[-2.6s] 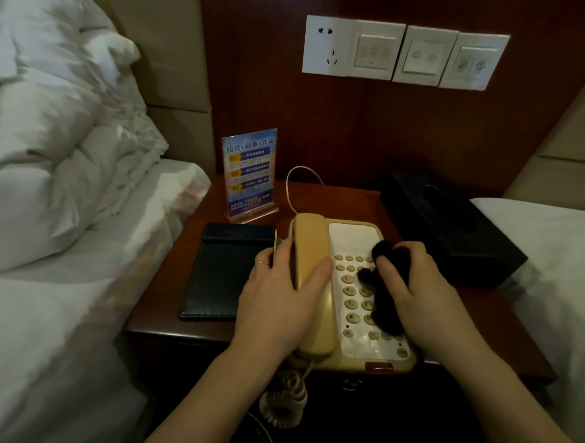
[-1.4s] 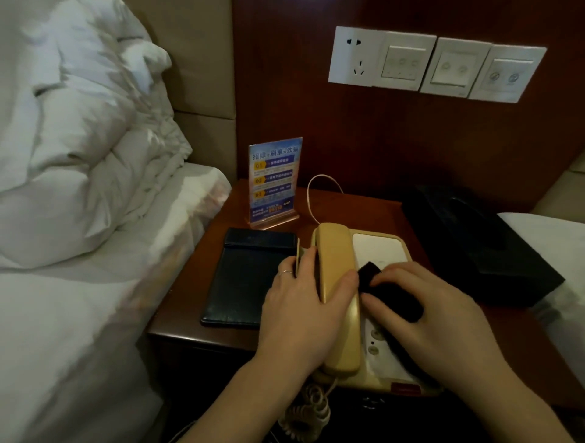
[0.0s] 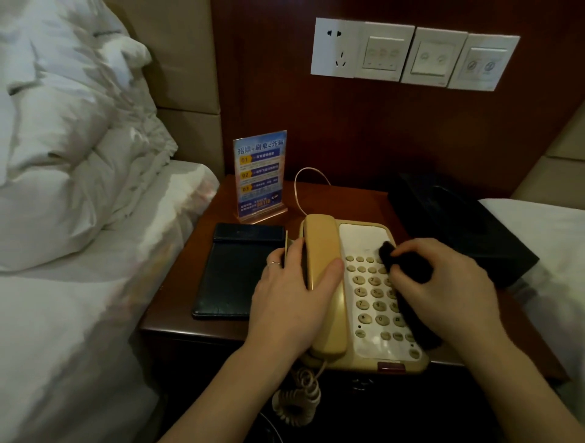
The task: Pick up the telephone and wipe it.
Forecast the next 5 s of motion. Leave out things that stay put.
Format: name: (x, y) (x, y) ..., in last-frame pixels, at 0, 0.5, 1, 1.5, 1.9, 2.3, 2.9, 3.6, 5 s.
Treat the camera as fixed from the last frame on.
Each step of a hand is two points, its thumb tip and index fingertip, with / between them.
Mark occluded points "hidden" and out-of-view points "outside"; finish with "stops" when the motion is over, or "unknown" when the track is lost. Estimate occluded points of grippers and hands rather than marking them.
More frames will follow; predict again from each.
black cloth: (410, 281) (405, 281) (409, 280) (414, 289) (410, 292) (391, 302) (378, 317) (371, 290) (409, 316)
left hand: (339, 255)/(300, 230) (338, 254)/(300, 230) (338, 254)/(300, 229) (338, 255)/(301, 230) (339, 255)/(300, 230) (337, 255)/(300, 232) (338, 255)/(301, 231) (338, 256)/(301, 232) (351, 273)/(305, 236)
right hand: (386, 266)/(386, 250) (382, 264)/(381, 249) (385, 267)/(386, 251) (392, 267)/(395, 250) (384, 286)/(382, 265) (371, 300)/(374, 253) (355, 317)/(355, 281) (352, 268)/(365, 241) (387, 292)/(395, 263)

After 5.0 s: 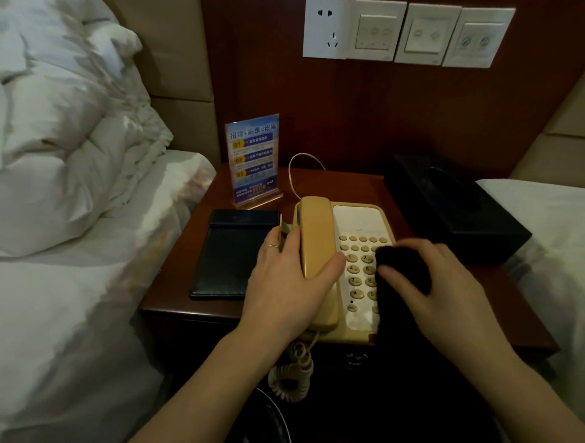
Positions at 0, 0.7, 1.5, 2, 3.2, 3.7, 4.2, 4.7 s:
black cloth: (400, 290) (394, 279) (393, 303) (375, 300) (379, 295) (394, 278) stops
left hand: (343, 251)/(299, 217) (343, 252)/(300, 217) (342, 250)/(298, 216) (341, 249)/(299, 216) (342, 249)/(299, 217) (343, 252)/(300, 218) (343, 250)/(301, 216) (332, 233)/(288, 220)
right hand: (378, 268)/(387, 240) (376, 243)/(389, 219) (367, 310)/(360, 266) (350, 308)/(346, 264) (352, 305)/(348, 262) (370, 253)/(382, 220) (371, 245)/(387, 215) (378, 243)/(394, 222)

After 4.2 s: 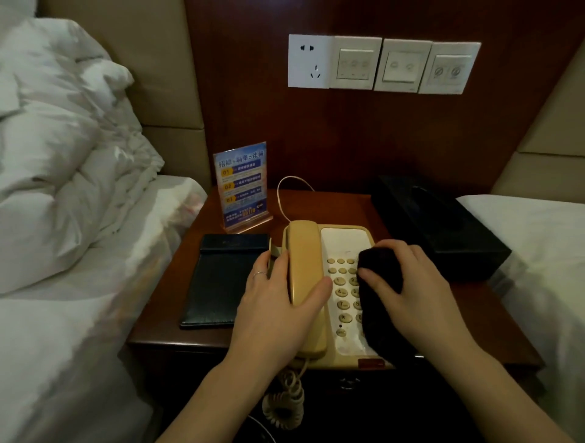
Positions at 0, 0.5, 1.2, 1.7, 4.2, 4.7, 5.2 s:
beige telephone base with keypad: (338, 292) (338, 292) (344, 303) (343, 302) hidden (266, 277) (258, 273)
beige telephone handset: (307, 287) (307, 287) (307, 315) (301, 320) hidden (211, 302) (202, 299)
black cloth: (381, 299) (379, 299) (410, 316) (425, 323) (339, 275) (345, 289) (346, 296)
left hand: (330, 274)/(289, 241) (319, 259)/(277, 245) (335, 262)/(289, 270) (345, 267)/(283, 255) unknown
right hand: (358, 268)/(371, 238) (363, 266)/(379, 244) (405, 271)/(423, 249) (421, 273)/(443, 246) (338, 267)/(326, 227) (345, 289)/(332, 246) (349, 293)/(331, 246)

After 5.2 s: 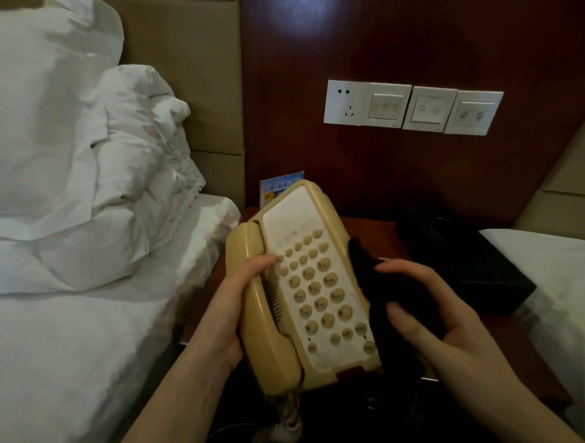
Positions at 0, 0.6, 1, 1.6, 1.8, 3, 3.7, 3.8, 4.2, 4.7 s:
beige telephone base with keypad: (303, 290) (295, 289) (319, 303) (361, 313) (374, 307) (380, 307) (380, 307) (378, 306) (388, 296) (363, 303)
beige telephone handset: (257, 309) (245, 310) (270, 324) (353, 325) (374, 315) (391, 295) (303, 293) (298, 299) stops
black cloth: (395, 312) (386, 316) (396, 303) (427, 334) (441, 329) (440, 332) (434, 328) (433, 328) (478, 321) (454, 327)
left hand: (284, 263)/(290, 257) (276, 257)/(278, 259) (305, 275)/(290, 267) (355, 277)/(309, 267) (366, 270)/(316, 266) (353, 266)/(326, 262) (336, 271)/(304, 238) (363, 286)/(329, 265) (385, 293)/(366, 287) (360, 312)/(343, 294)
right hand: (397, 311)/(383, 270) (387, 324)/(377, 284) (397, 292)/(388, 257) (425, 290)/(426, 261) (437, 283)/(436, 261) (431, 282)/(443, 278) (424, 281)/(439, 275) (425, 282)/(441, 274) (468, 262)/(480, 239) (452, 278)/(445, 254)

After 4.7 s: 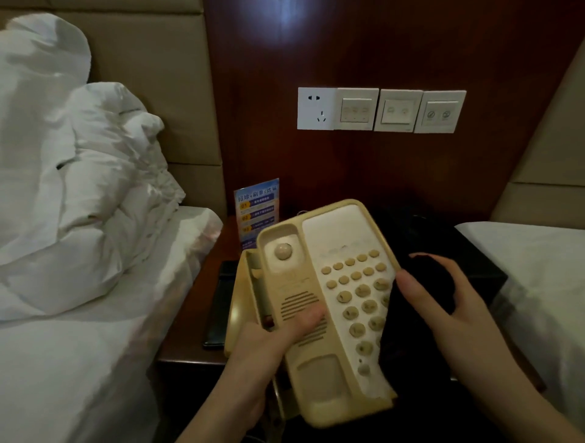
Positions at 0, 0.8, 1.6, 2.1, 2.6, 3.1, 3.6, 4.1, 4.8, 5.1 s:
beige telephone base with keypad: (338, 306) (313, 268) (284, 266) (276, 263) (282, 267) (308, 276) (323, 277) (355, 324) (351, 373) (360, 390)
black cloth: (416, 324) (406, 314) (359, 337) (341, 345) (348, 341) (379, 331) (404, 314) (416, 330) (439, 325) (418, 337)
left hand: (327, 316)/(315, 299) (324, 297)/(306, 281) (303, 292)/(289, 277) (290, 289)/(289, 283) (298, 297)/(291, 287) (321, 308)/(301, 288) (330, 307)/(311, 293) (329, 324)/(325, 316) (358, 348)/(332, 310) (377, 374)/(342, 321)
right hand: (410, 277)/(407, 252) (425, 265)/(429, 250) (360, 299)/(365, 286) (342, 307)/(353, 295) (358, 300)/(378, 296) (411, 275)/(419, 271) (434, 256)/(435, 255) (415, 261)/(394, 255) (420, 275)/(393, 265) (375, 282)/(352, 275)

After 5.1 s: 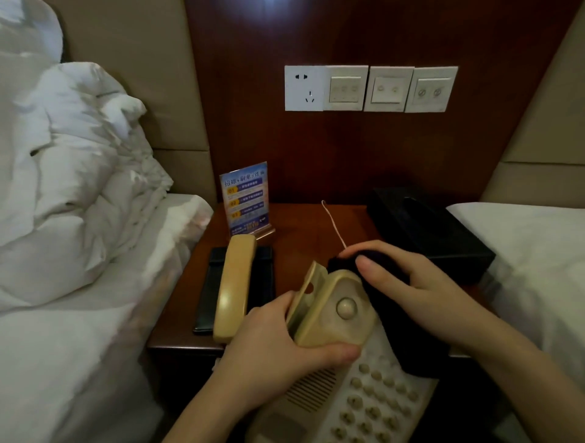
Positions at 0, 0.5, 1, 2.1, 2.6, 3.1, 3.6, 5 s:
beige telephone base with keypad: (348, 369) (353, 381) (342, 377) (326, 358) (323, 359) (326, 350) (336, 354) (330, 371)
black cloth: (402, 315) (379, 313) (395, 318) (413, 309) (408, 318) (404, 318) (398, 314) (372, 321)
left hand: (362, 352)/(330, 302) (368, 360)/(331, 315) (360, 362)/(324, 312) (337, 337)/(299, 289) (344, 338)/(303, 293) (347, 334)/(307, 292) (353, 331)/(311, 291) (347, 343)/(309, 313)
right hand: (359, 262)/(337, 256) (338, 258)/(322, 263) (357, 264)/(332, 263) (387, 261)/(364, 270) (384, 258)/(370, 262) (378, 256)/(366, 267) (389, 250)/(369, 241) (341, 265)/(327, 265)

